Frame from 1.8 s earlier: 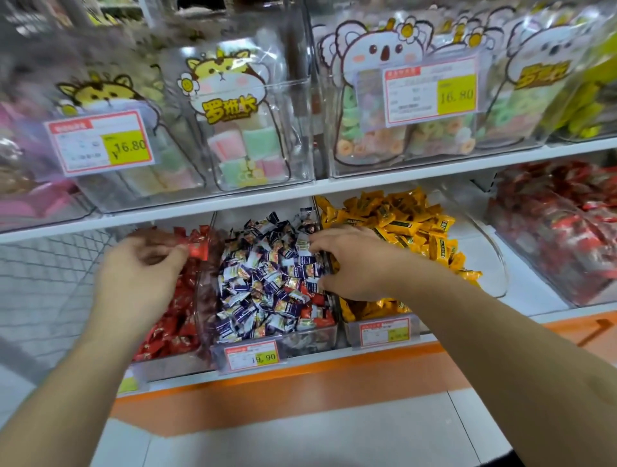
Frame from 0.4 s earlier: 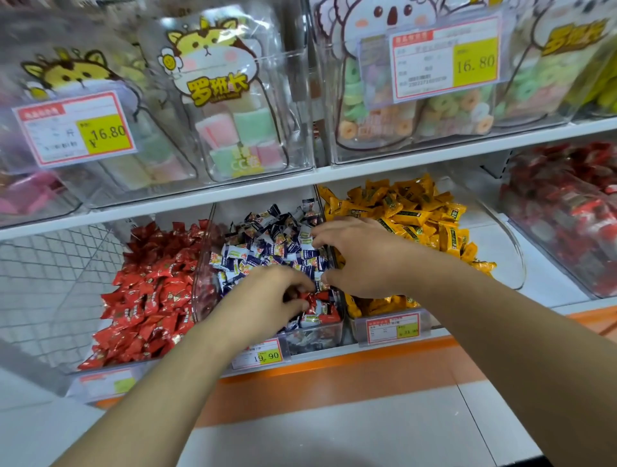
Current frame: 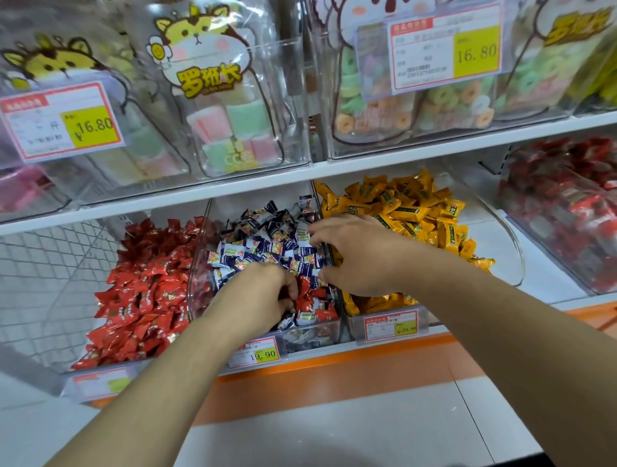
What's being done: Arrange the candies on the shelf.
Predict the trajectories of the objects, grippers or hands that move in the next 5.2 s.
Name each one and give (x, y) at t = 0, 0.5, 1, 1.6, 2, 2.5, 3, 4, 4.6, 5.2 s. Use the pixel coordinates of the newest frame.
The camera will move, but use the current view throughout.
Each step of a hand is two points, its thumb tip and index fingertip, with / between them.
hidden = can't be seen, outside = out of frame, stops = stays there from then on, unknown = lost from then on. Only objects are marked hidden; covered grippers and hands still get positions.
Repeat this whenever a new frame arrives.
red wrapped candy: (292, 292) (252, 251) hidden hidden hidden hidden hidden hidden hidden hidden
red wrapped candy: hidden (300, 289) (300, 289) (300, 289) (294, 283) (191, 249) hidden hidden hidden hidden
left hand: (287, 300)/(294, 298) (250, 247)/(251, 247) (241, 260)/(244, 242) (297, 292)/(306, 276) (290, 277)/(292, 280) (179, 239)/(177, 238) (291, 293)/(298, 277) (270, 260)/(275, 260) (295, 287)/(304, 275) (292, 286)/(299, 270)

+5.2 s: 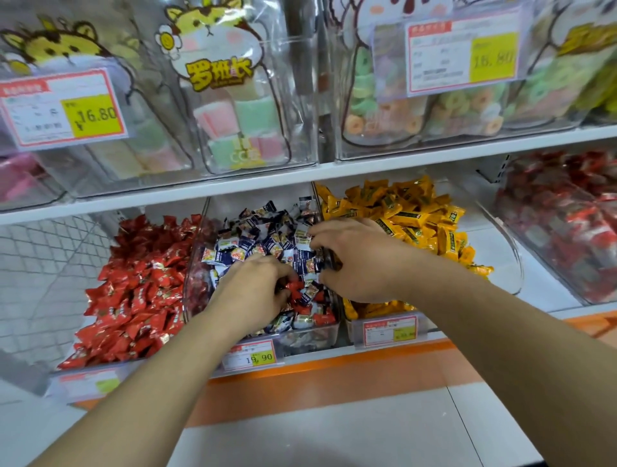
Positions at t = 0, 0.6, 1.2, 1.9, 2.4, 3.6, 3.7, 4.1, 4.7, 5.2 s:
red wrapped candy: (294, 288) (289, 270) hidden hidden hidden hidden hidden hidden hidden hidden
red wrapped candy: hidden hidden hidden hidden hidden (290, 279) (289, 268) (180, 236) hidden hidden
left hand: (290, 288)/(298, 272) (280, 262)/(284, 258) (153, 247)/(155, 232) (290, 300)/(295, 277) (284, 279)/(274, 286) (288, 278)/(292, 276) (285, 266)/(288, 264) (174, 239)/(176, 233) (320, 313)/(325, 306) (312, 303)/(312, 313)

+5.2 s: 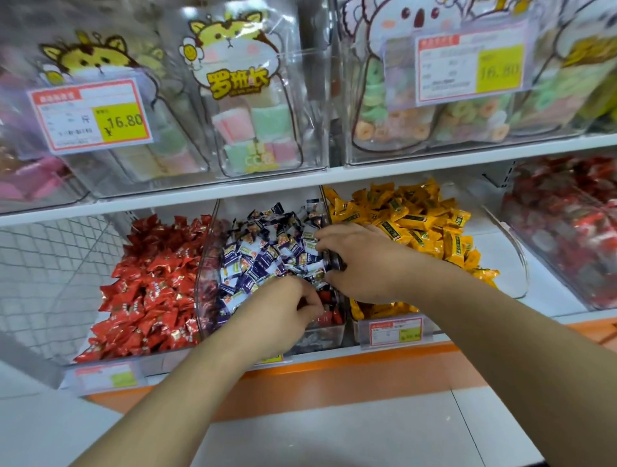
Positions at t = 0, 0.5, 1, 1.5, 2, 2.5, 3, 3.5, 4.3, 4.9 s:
red wrapped candy: hidden hidden hidden (321, 292) (321, 292) (312, 298) (248, 240) hidden hidden hidden
left hand: (320, 303)/(320, 313) (135, 244)/(136, 252) (326, 302)/(327, 284) (316, 270)/(311, 271) (318, 297)/(324, 273) (315, 292)/(322, 292) (239, 237)/(245, 229) (180, 241)/(182, 233) (316, 311)/(319, 309) (215, 235)/(217, 229)
right hand: (324, 270)/(312, 237) (319, 273)/(308, 238) (331, 271)/(315, 229) stops

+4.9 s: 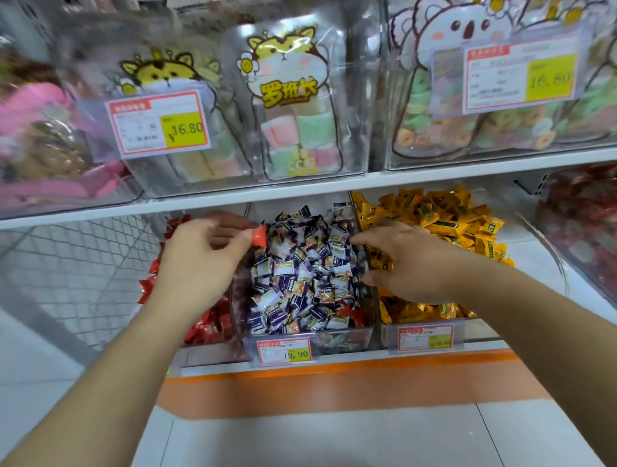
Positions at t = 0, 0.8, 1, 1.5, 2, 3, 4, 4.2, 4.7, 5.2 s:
red wrapped candy: (358, 317) (358, 317) (350, 313) (330, 274) (208, 230) hidden hidden hidden hidden hidden
red wrapped candy: hidden hidden hidden hidden (337, 313) (337, 313) (337, 313) (338, 310) (333, 314) (320, 260)
left hand: (250, 235)/(252, 229) (363, 321)/(352, 302) (361, 324)/(353, 312) (334, 276)/(327, 264) (213, 235)/(208, 228) (318, 308)/(339, 302) (334, 311)/(340, 300) (338, 312)/(351, 295) (335, 306)/(341, 306) (314, 260)/(311, 258)

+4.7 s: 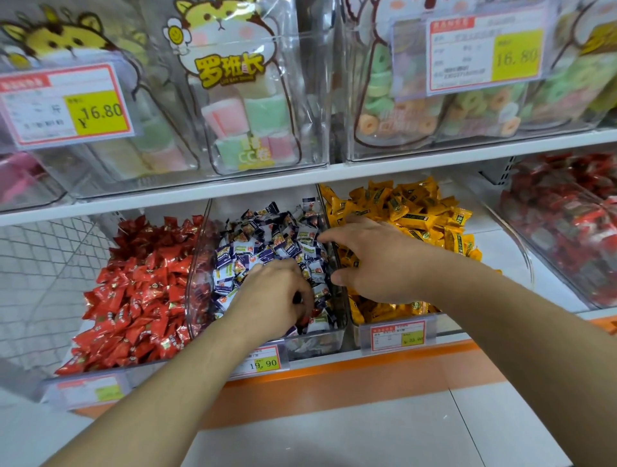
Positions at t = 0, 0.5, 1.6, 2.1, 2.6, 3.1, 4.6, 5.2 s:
red wrapped candy: (305, 316) (287, 261) hidden hidden hidden hidden hidden hidden
left hand: (306, 307)/(312, 307) (280, 260)/(276, 259) (291, 309)/(306, 267) (273, 288)/(281, 255) (311, 316)/(326, 300) (299, 310)/(296, 290) (277, 287)/(276, 266) (259, 292)/(271, 255)
right hand: (331, 270)/(314, 227) (330, 271)/(314, 225) (329, 270)/(315, 227) (333, 269)/(316, 227) (328, 268)/(311, 226) (330, 267)/(313, 226) (329, 269)/(312, 228) (319, 269)/(300, 219)

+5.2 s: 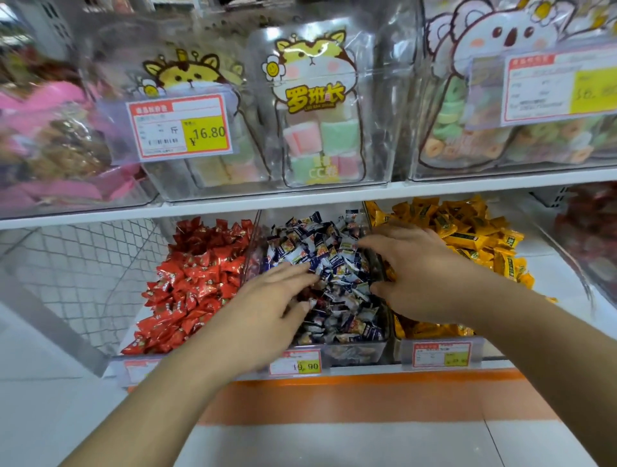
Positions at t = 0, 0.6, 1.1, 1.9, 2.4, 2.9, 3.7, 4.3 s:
red wrapped candy: hidden hidden hidden hidden hidden (276, 289) (296, 281) (304, 285)
left hand: (307, 297)/(319, 263) (252, 313)/(256, 255) (260, 310)/(266, 265) (257, 274)/(252, 261) (255, 306)/(250, 250) (247, 307)/(248, 258) (250, 307)/(254, 263) (250, 306)/(256, 264)
right hand: (367, 280)/(350, 231) (316, 298)/(291, 292) (322, 296)/(304, 300) (270, 259)/(263, 254) (308, 292)/(281, 266) (334, 306)/(317, 297) (318, 288)/(301, 263) (318, 279)/(314, 287)

